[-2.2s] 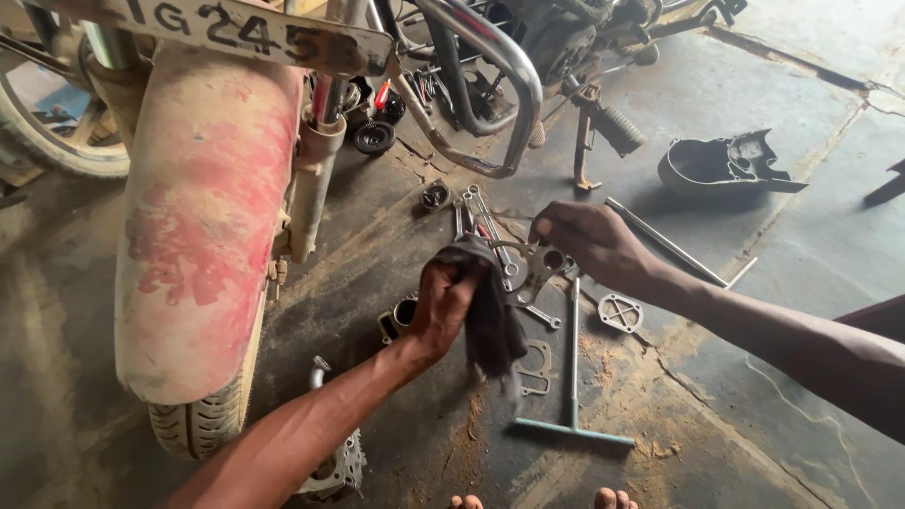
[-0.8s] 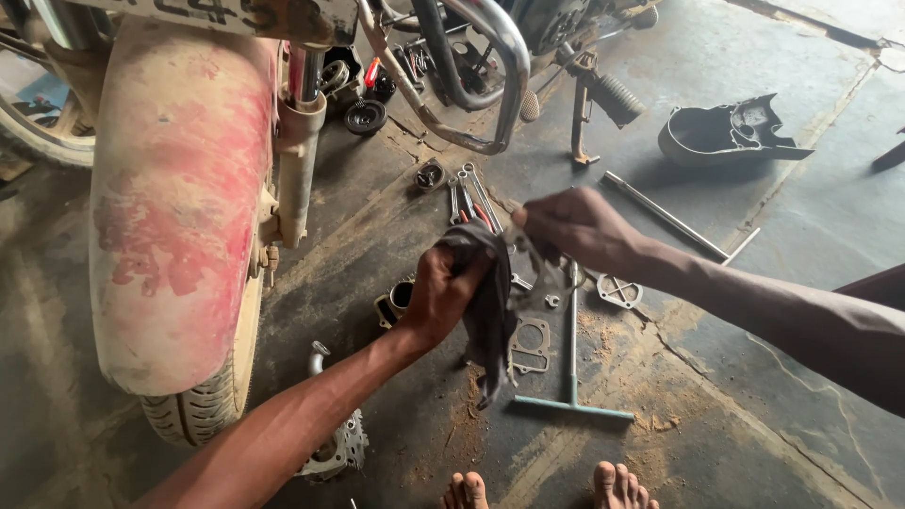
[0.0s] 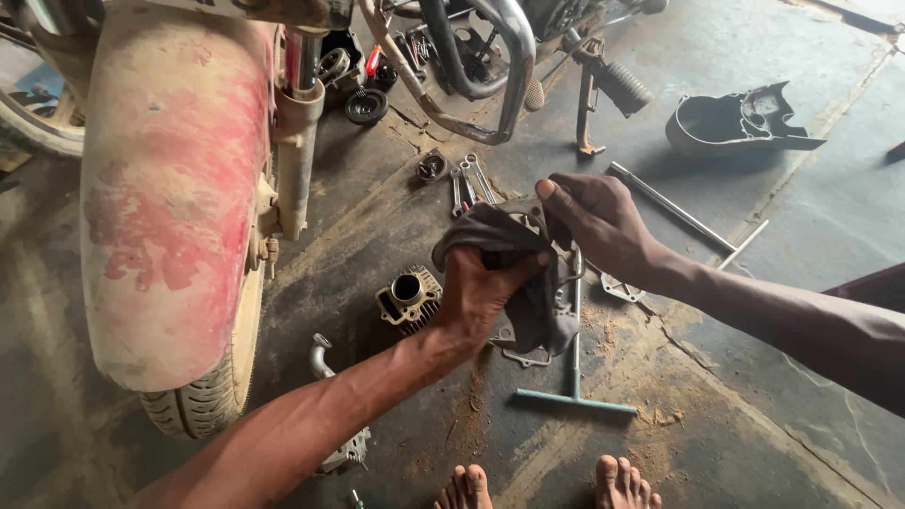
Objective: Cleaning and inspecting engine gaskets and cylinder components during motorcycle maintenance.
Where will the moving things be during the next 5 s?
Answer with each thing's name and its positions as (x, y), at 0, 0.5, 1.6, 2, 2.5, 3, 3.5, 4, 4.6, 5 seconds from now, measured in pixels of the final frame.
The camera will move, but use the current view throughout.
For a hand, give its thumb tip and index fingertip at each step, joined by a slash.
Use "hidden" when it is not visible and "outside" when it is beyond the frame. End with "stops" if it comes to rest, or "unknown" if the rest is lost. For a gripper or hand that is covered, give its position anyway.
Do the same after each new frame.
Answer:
silver metal gasket: (544, 240) (526, 220) (540, 262) (556, 302) (543, 236) (525, 259) (523, 238) (506, 236) (520, 277) (522, 287)
dark grey rag: (526, 283) (487, 273) (487, 266) (500, 301) (506, 275) (481, 294) (500, 288) (505, 301) (488, 277) (487, 298)
left hand: (543, 259)/(541, 256) (493, 235)/(493, 232) (489, 248)/(488, 235) (526, 272)/(522, 266) (503, 253)/(495, 233) (499, 281)/(493, 271) (497, 251)/(487, 244) (512, 275)/(508, 261) (493, 251)/(489, 226) (489, 264)/(484, 258)
right hand: (548, 190)/(552, 225) (563, 188)/(553, 220) (550, 217)/(550, 248) (538, 266)/(542, 291) (565, 185)/(566, 222) (533, 249)/(533, 251) (536, 189)/(538, 229) (526, 197)/(531, 238) (516, 218)/(515, 251) (510, 246)/(517, 275)

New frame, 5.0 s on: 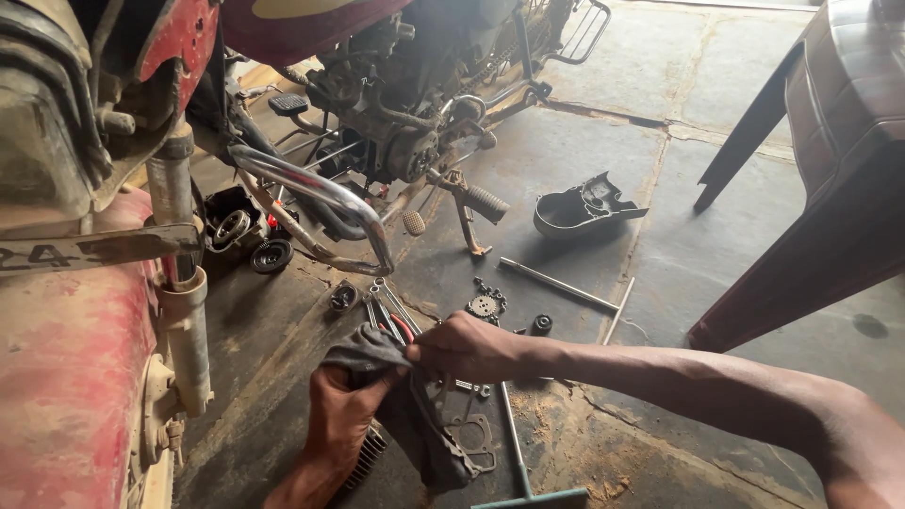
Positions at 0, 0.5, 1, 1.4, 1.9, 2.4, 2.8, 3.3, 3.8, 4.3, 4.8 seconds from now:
silver metal gasket: (436, 389) (420, 322) (397, 327) (414, 338) (414, 339) (424, 374) (416, 340) (420, 360) (421, 369) (422, 346) (421, 365)
dark grey rag: (406, 407) (427, 395) (421, 395) (413, 397) (411, 397) (403, 403) (421, 403) (412, 394) (407, 408) (422, 406) (405, 404)
left hand: (401, 373)/(396, 369) (439, 393)/(442, 385) (400, 371)/(398, 347) (406, 373)/(407, 356) (395, 366)/(388, 348) (396, 373)/(388, 359) (407, 371)/(404, 349) (388, 367)/(392, 359) (398, 375)/(397, 364) (400, 366)/(399, 356) (382, 358)/(377, 345)
right hand: (412, 355)/(430, 377) (427, 281)/(429, 315) (417, 303)/(422, 332) (414, 318)/(410, 319) (419, 323)/(420, 327) (417, 361)/(422, 364) (417, 326)/(431, 332) (412, 345)/(421, 354) (417, 364)/(427, 371) (415, 321)/(429, 338) (409, 348)/(422, 363)

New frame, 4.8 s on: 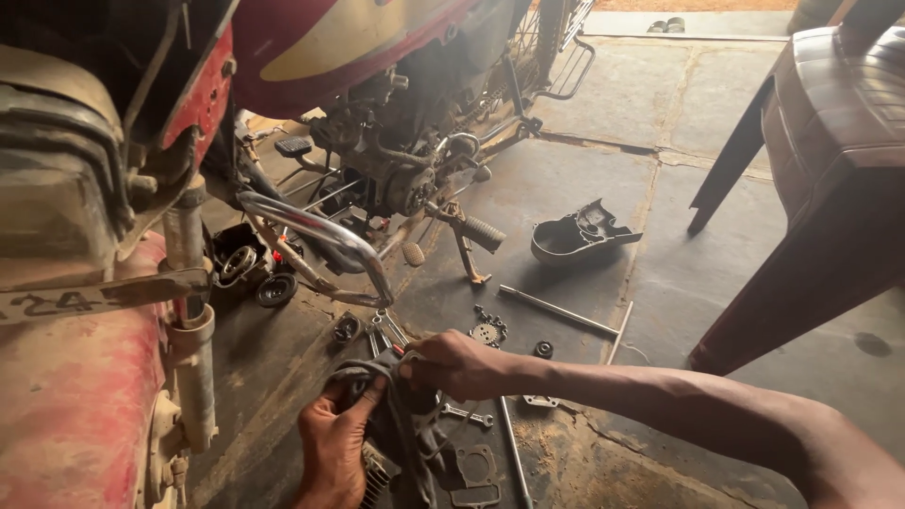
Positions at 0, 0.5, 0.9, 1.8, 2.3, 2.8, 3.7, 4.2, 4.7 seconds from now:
silver metal gasket: (419, 387) (422, 371) (416, 385) (424, 396) (426, 403) (433, 410) (438, 410) (437, 401) (437, 363)
dark grey rag: (404, 427) (422, 433) (411, 427) (416, 433) (424, 441) (428, 436) (429, 436) (418, 434) (421, 432)
left hand: (380, 382)/(375, 368) (396, 397)/(395, 388) (385, 389)/(381, 380) (389, 393)/(385, 387) (394, 395)/(395, 394) (409, 410)/(403, 397) (427, 414)/(426, 400) (399, 402)/(398, 385) (409, 413)/(404, 397)
right hand: (406, 370)/(419, 385) (416, 332)/(424, 354) (407, 367)/(411, 381) (407, 375)/(419, 381) (409, 355)/(426, 378) (414, 376)/(428, 387) (410, 361)/(425, 383) (410, 363)/(431, 383) (422, 326)/(434, 351)

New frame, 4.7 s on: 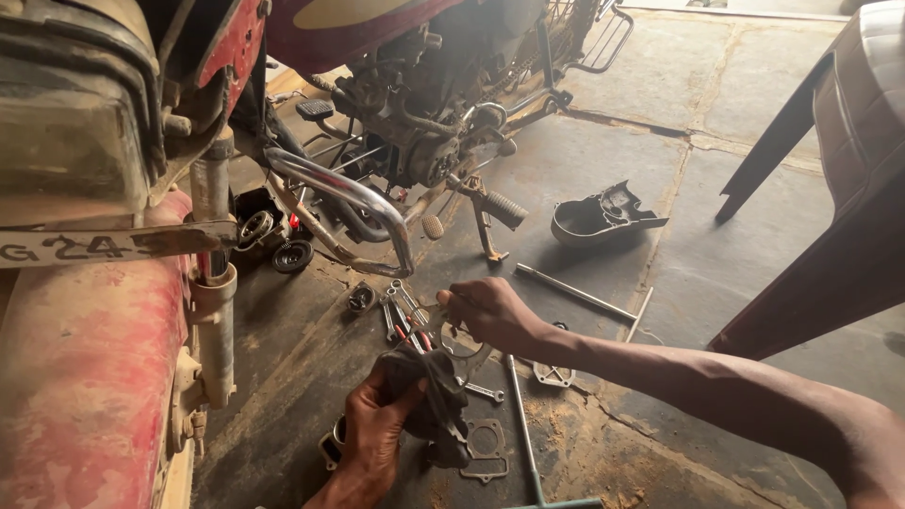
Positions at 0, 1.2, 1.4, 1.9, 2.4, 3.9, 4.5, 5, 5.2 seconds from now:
silver metal gasket: (455, 336) (453, 286) (452, 293) (453, 309) (457, 311) (428, 331) (419, 311) (429, 333) (428, 329)
dark grey rag: (436, 403) (465, 398) (463, 384) (447, 387) (430, 375) (414, 382) (423, 388) (414, 389) (422, 394)
left hand: (424, 384)/(420, 368) (450, 385)/(449, 370) (436, 359)/(431, 344) (435, 361)/(429, 342) (422, 350)/(411, 335) (385, 338)/(383, 337) (402, 356)/(393, 345) (398, 359)/(387, 354) (406, 363)/(398, 359)
right hand: (442, 299)/(453, 325) (461, 245)/(458, 277) (460, 248)/(462, 283) (463, 265)/(459, 286) (459, 276)/(460, 301) (447, 312)/(461, 333) (445, 329)/(463, 351) (456, 337)/(462, 356) (453, 331)/(466, 353)

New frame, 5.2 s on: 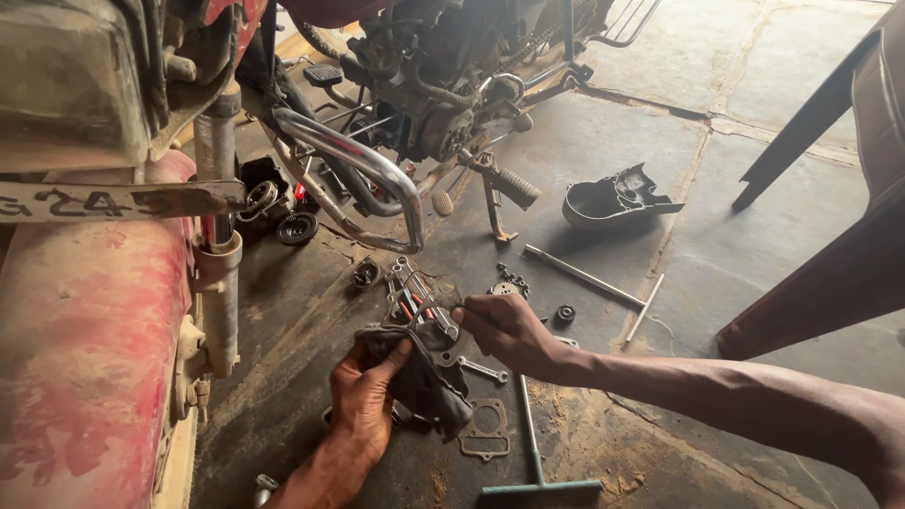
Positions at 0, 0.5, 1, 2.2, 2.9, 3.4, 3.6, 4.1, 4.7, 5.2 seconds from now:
silver metal gasket: (431, 317) (440, 326) (437, 358) (452, 363) (457, 303) (452, 306) (452, 310) (453, 309) (467, 294) (460, 307)
dark grey rag: (423, 382) (421, 373) (398, 386) (427, 387) (485, 355) (482, 356) (476, 357) (489, 339) outside (499, 495)
left hand: (408, 350)/(399, 345) (405, 348)/(403, 342) (396, 340)/(399, 350) (428, 348)/(434, 356) (454, 337)/(449, 327) (464, 365)/(463, 353) (462, 377)/(462, 354) (486, 361)/(481, 350) outside/(527, 495) (538, 479)/(521, 435)
right hand: (458, 320)/(470, 343) (447, 293)/(449, 310) (451, 326)/(469, 347) (452, 318)/(469, 347) (472, 246)/(463, 282) (475, 263)/(469, 297) (478, 269)/(471, 305) (481, 270)/(473, 304) (500, 239)/(490, 282) (488, 254)/(475, 292)

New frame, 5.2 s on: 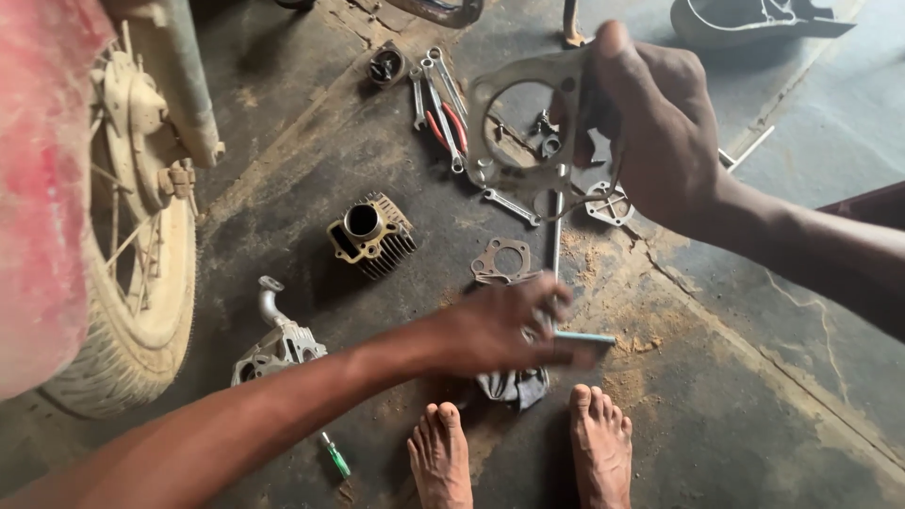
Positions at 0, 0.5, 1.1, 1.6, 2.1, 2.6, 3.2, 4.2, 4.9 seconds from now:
silver metal gasket: (540, 134) (543, 202) (520, 222) (517, 216) (525, 214) (526, 214) (529, 215) (533, 215) (503, 214)
dark grey rag: (512, 376) (512, 376) (512, 376) (512, 376) (512, 376) (512, 376) (512, 376) (512, 376) (504, 315)
left hand: (584, 368)/(563, 312) (565, 254)/(561, 267) (515, 243)/(531, 260) (514, 236)/(530, 253) (522, 242)/(526, 268) (526, 241)/(532, 263) (529, 243)/(533, 264) (530, 241)/(539, 257) (501, 236)/(514, 254)
right hand: (619, 42)/(564, 116) (602, 179)/(581, 226) (549, 234)/(538, 234) (531, 254)/(528, 226) (534, 251)/(528, 223) (534, 249)/(529, 226) (536, 249)/(532, 225) (540, 249)/(532, 232) (512, 310)/(520, 287)

